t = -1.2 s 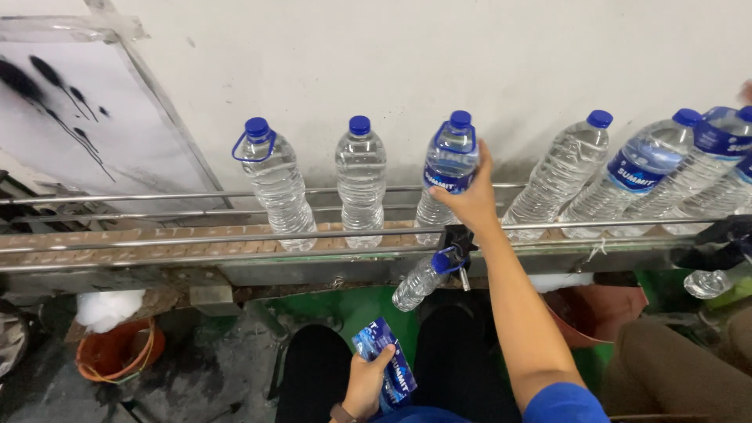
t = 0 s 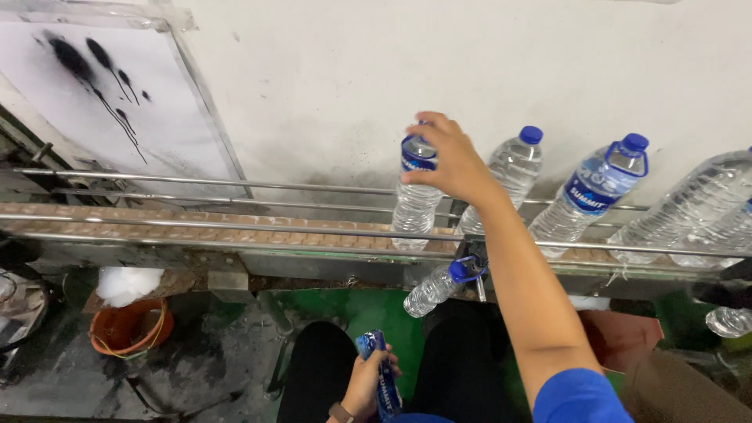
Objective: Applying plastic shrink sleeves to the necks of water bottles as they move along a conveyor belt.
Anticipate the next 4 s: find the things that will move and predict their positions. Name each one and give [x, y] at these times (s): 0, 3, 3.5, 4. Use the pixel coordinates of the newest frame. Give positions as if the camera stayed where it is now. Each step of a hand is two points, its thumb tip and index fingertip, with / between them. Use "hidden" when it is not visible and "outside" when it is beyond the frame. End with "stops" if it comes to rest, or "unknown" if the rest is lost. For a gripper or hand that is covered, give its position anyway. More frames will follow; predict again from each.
blue shrink sleeve: [417, 155] [732, 220] hidden hidden
right hand: [399, 175]/[412, 122] [442, 233]/[453, 239] [441, 230]/[453, 239] [437, 228]/[449, 233]

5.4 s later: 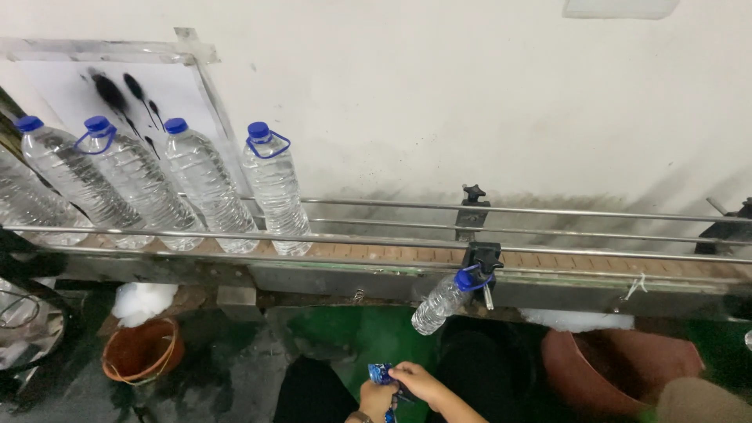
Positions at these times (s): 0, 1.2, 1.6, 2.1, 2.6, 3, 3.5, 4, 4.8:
stack of blue shrink sleeves: [383, 381] [400, 391] [397, 381] [399, 385] [397, 386] [396, 391] [397, 387] [398, 391] [391, 386]
blue shrink sleeve: hidden [333, 113] [315, 166] [394, 185] [451, 187] stops
blue shrink sleeve: hidden hidden hidden hidden hidden [382, 340] [373, 147] [443, 190] [536, 190]
left hand: [395, 383]/[396, 386] [403, 376]/[408, 370] [404, 371]/[402, 375] [405, 374]/[394, 378] [402, 367]/[398, 376] [392, 354]/[400, 366] [403, 367]/[407, 370] [403, 371]/[402, 369] [391, 357]/[398, 361]
right hand: [389, 367]/[390, 377] [350, 147]/[362, 121] [341, 188]/[380, 130] [398, 207]/[447, 152] [397, 367]/[402, 357] [388, 353]/[383, 349] [389, 163]/[403, 129] [438, 204]/[494, 176] [413, 376]/[411, 378]

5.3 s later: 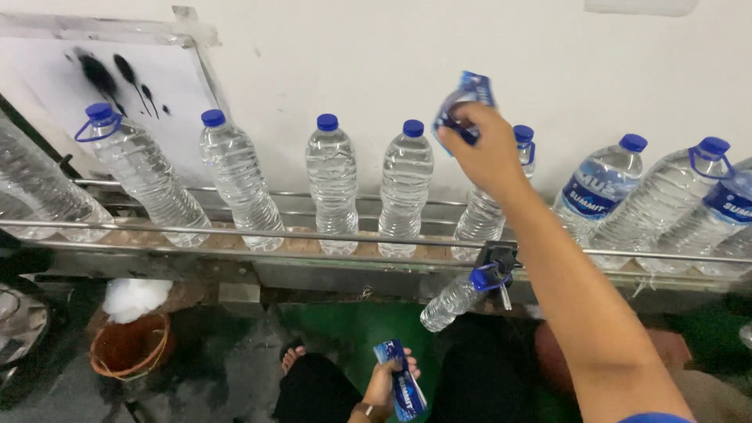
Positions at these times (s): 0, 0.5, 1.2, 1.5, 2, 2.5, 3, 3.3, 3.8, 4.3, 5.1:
stack of blue shrink sleeves: [399, 378] [399, 368] [398, 366] [398, 373] [400, 377] [397, 373] [396, 373] [400, 371] [400, 373] [403, 375] [388, 390]
blue shrink sleeve: [464, 108] [468, 158] [554, 175] [554, 175] [554, 175] [554, 175] [554, 175] [554, 175] hidden hidden hidden
blue shrink sleeve: hidden hidden hidden [402, 333] [445, 134] [502, 164] [569, 179] stops
blue shrink sleeve: hidden hidden hidden hidden hidden hidden hidden hidden [463, 204] [481, 152] [606, 156]
left hand: [404, 366]/[409, 351] [409, 355]/[407, 354] [404, 347]/[404, 351] [394, 342]/[402, 350] [407, 358]/[409, 357] [403, 359]/[402, 359] [401, 362]/[396, 363] [405, 354]/[402, 356] [402, 349]/[409, 352] [407, 359]/[402, 359] [391, 355]/[396, 358]
right hand: [442, 134]/[449, 131] [444, 165]/[518, 116] [430, 319]/[443, 297] [402, 334]/[404, 336] [421, 154]/[442, 118] [467, 178]/[550, 135] [444, 307]/[463, 287] [401, 361]/[405, 347] [415, 234]/[418, 222] [428, 174]/[469, 120] [409, 357]/[413, 362]

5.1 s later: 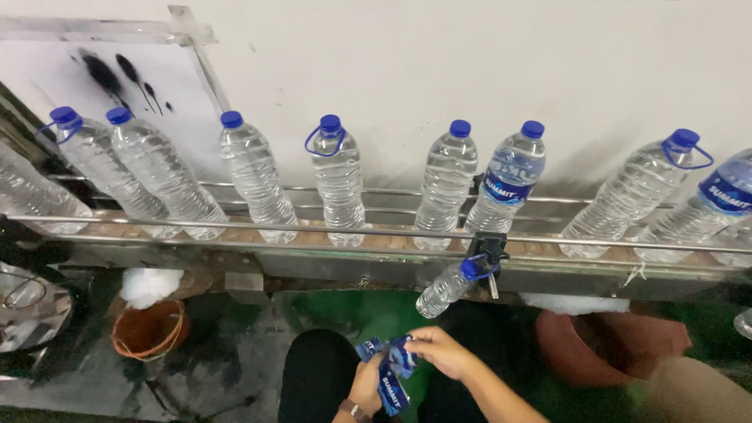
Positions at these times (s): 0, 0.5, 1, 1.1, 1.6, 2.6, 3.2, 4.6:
stack of blue shrink sleeves: [385, 376] [389, 376] [382, 371] [380, 371] [386, 371] [392, 370] [386, 368] [392, 322]
blue shrink sleeve: [401, 354] [363, 133] [435, 156] [448, 165] [601, 165] [601, 165] [601, 165] hidden
blue shrink sleeve: hidden hidden hidden hidden hidden [402, 125] [470, 131] [651, 146]
left hand: [388, 343]/[394, 347] [398, 358]/[398, 353] [392, 352]/[390, 355] [391, 353]/[389, 356] [394, 348]/[389, 352] [402, 357]/[403, 356] [394, 358]/[394, 356] [401, 298]/[406, 296]
right hand: [404, 345]/[408, 351] [366, 168]/[366, 137] [415, 185]/[476, 125] [423, 197]/[483, 139] [406, 348]/[417, 330] [395, 149]/[402, 122] [457, 158]/[505, 101] [436, 308]/[421, 304]

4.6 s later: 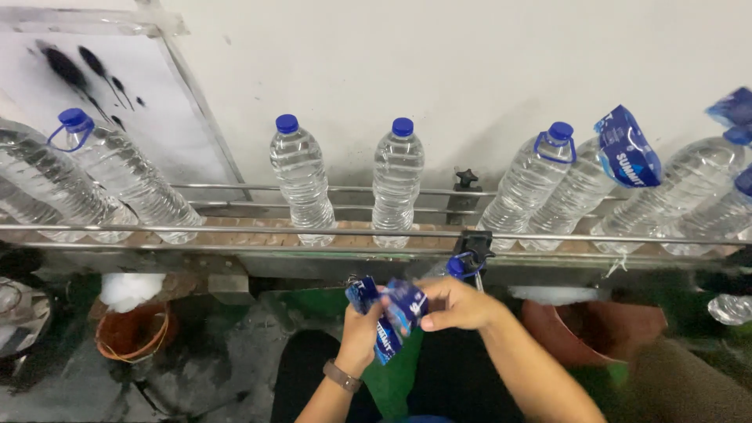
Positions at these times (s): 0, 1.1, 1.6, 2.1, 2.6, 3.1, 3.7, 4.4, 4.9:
stack of blue shrink sleeves: [376, 320] [367, 358] [368, 378] [369, 369] [364, 368] [368, 368] [375, 378] [371, 375] [372, 373]
blue shrink sleeve: [404, 303] [510, 173] [510, 173] [510, 173] [510, 173] [510, 173] hidden hidden hidden
blue shrink sleeve: hidden hidden [256, 125] [239, 171] [372, 183] [639, 188] stops
blue shrink sleeve: hidden hidden hidden hidden hidden hidden [386, 317] [429, 146] [482, 150]
left hand: [384, 296]/[389, 293] [369, 337]/[367, 337] [370, 356]/[374, 348] [375, 359]/[373, 359] [371, 358]/[371, 358] [378, 354]/[376, 355] [385, 350]/[387, 361] [373, 357]/[374, 354] [372, 356]/[372, 352]
right hand: [417, 309]/[403, 305] [411, 302]/[421, 278] [309, 157]/[314, 160] [312, 166]/[336, 91] [368, 199]/[411, 140] [385, 349]/[397, 317] [387, 321]/[386, 321] [415, 149]/[444, 114] [458, 154]/[533, 112]

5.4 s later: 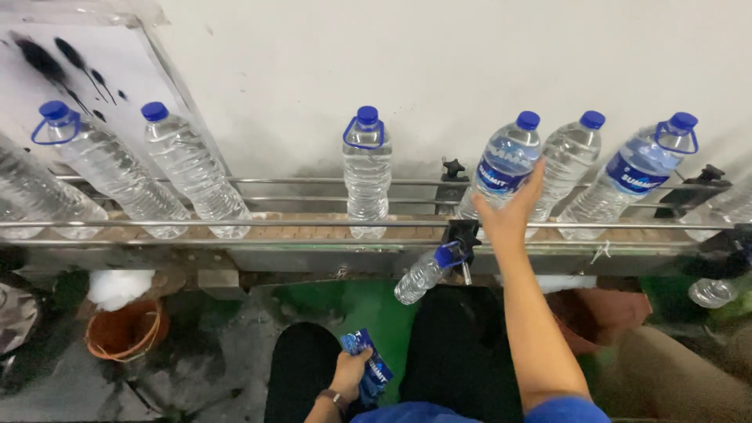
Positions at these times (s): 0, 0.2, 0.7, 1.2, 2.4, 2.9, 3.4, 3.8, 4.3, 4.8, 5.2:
blue shrink sleeve: [504, 168] [545, 171] [545, 171] [545, 171] hidden hidden hidden hidden hidden hidden hidden
blue shrink sleeve: hidden hidden hidden [328, 131] [623, 194] stops
blue shrink sleeve: hidden hidden hidden hidden hidden [371, 348] [281, 145] [349, 152] [468, 189] stops
blue shrink sleeve: hidden hidden hidden hidden hidden hidden hidden hidden hidden [347, 288] [318, 115]
left hand: [371, 346]/[369, 345] [369, 348]/[366, 347] [374, 342]/[368, 347] [363, 347]/[364, 347] [372, 349]/[371, 344] [362, 340]/[367, 345] [371, 352]/[370, 347] [369, 349]/[367, 347] [372, 344]/[367, 347] [357, 329]/[365, 342] [362, 342]/[362, 343]
right hand: [472, 197]/[536, 164] [409, 305]/[423, 281] [371, 358]/[370, 352] [334, 154]/[339, 147] [377, 355]/[385, 320] [369, 346]/[368, 344] [322, 154]/[325, 131] [367, 166]/[402, 93] [407, 215]/[456, 178] [347, 291]/[342, 289] [313, 142]/[316, 123]

